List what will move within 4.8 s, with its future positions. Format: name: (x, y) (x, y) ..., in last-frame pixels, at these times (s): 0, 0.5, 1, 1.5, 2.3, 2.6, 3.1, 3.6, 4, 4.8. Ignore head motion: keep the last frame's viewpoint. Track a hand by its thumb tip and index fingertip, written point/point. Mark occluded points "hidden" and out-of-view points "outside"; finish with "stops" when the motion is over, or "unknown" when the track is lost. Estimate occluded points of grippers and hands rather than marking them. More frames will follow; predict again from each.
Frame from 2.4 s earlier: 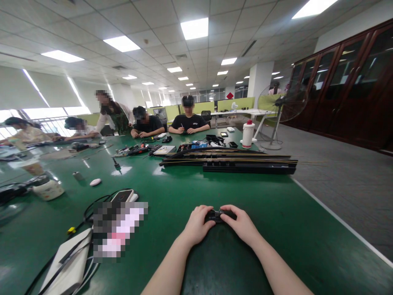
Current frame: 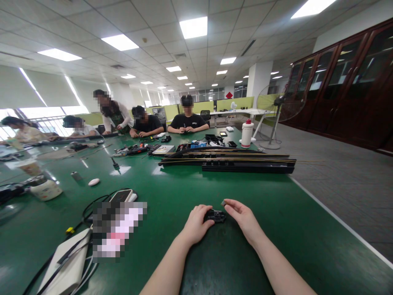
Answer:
small gray mouse scroll wheel: (223, 203) (217, 214) (217, 215) (218, 216) (218, 215) (218, 215) (217, 215) (219, 212) (224, 204) (233, 197)
right hand: (225, 205)/(223, 201) (219, 220)/(215, 215) (218, 221)/(215, 215) (221, 223)/(217, 212) (222, 223)/(216, 213) (220, 222)/(216, 214) (219, 222)/(216, 217) (220, 215)/(218, 209) (224, 207)/(224, 202) (235, 198)/(235, 194)

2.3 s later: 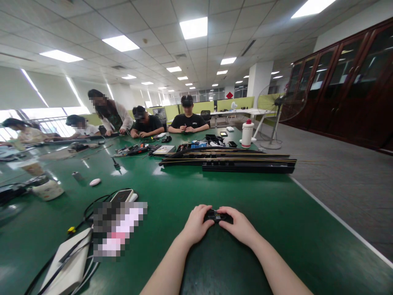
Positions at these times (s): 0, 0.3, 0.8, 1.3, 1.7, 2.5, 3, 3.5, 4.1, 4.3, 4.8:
small gray mouse scroll wheel: (218, 215) (218, 215) (217, 215) (219, 211) (224, 203) (233, 197) (235, 196) (228, 201) (217, 214) stops
right hand: (222, 223)/(217, 212) (220, 222)/(216, 214) (219, 222)/(217, 217) (221, 214)/(219, 209) (225, 207)/(225, 202) (235, 198)/(235, 194) (237, 197)/(236, 194) (230, 201)/(229, 197) (218, 218)/(215, 213) (218, 221)/(214, 216) (220, 223)/(215, 212)

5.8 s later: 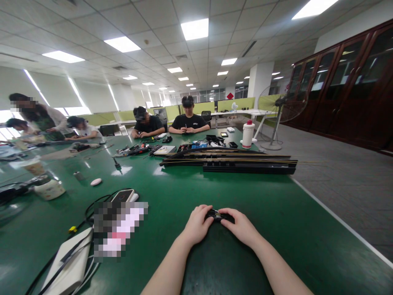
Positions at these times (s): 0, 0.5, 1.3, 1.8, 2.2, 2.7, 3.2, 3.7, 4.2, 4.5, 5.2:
small gray mouse scroll wheel: (218, 214) (219, 215) (218, 214) (223, 206) (227, 201) (233, 197) (238, 195) (234, 197) (218, 209) (217, 214) (218, 215)
right hand: (223, 221)/(218, 212) (221, 223)/(217, 213) (220, 220)/(217, 214) (223, 210)/(223, 203) (228, 203)/(228, 197) (235, 199)/(234, 195) (240, 197)/(239, 194) (236, 199)/(236, 195) (220, 213)/(219, 206) (219, 221)/(216, 216) (222, 224)/(217, 212)

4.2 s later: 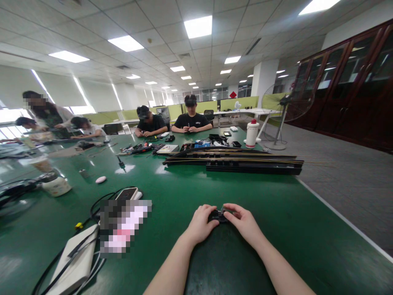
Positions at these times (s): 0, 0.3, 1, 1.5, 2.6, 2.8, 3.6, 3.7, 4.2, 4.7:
small gray mouse scroll wheel: (222, 209) (221, 214) (222, 215) (221, 213) (221, 214) (221, 214) (221, 216) (221, 216) (225, 209) (231, 202)
right hand: (224, 213)/(223, 206) (224, 221)/(219, 216) (226, 224)/(220, 212) (226, 221)/(221, 210) (227, 220)/(222, 211) (226, 221)/(221, 211) (223, 222)/(220, 217) (223, 221)/(220, 216) (226, 213)/(225, 207) (232, 204)/(232, 200)

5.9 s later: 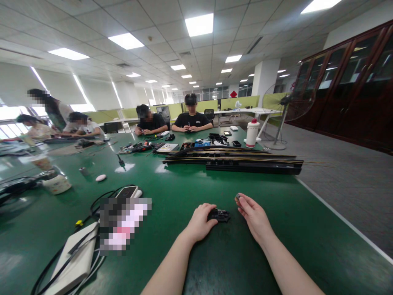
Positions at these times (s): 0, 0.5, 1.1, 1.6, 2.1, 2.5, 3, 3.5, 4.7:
small gray mouse scroll wheel: (238, 197) (231, 201) (220, 212) stops
right hand: (240, 197)/(238, 195) (233, 202)/(231, 198) (222, 217)/(220, 210) (225, 223)/(220, 208) (227, 222)/(221, 209) (227, 222)/(221, 211) (228, 221)/(222, 210) (228, 223)/(223, 209) (223, 217)/(220, 210)

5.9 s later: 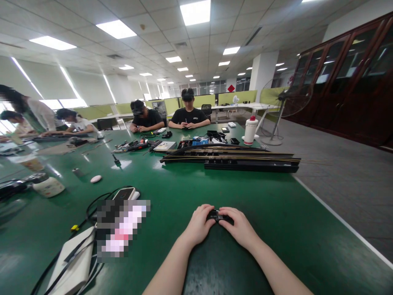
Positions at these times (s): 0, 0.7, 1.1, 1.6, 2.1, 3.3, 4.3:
small gray mouse scroll wheel: (220, 215) (227, 208) (235, 201) (239, 199) (236, 202) (220, 215) (219, 214)
right hand: (221, 221)/(218, 215) (228, 211)/(227, 205) (236, 205)/(236, 199) (241, 202)/(241, 196) (238, 204)/(237, 198) (223, 223)/(218, 213) (224, 222)/(219, 209)

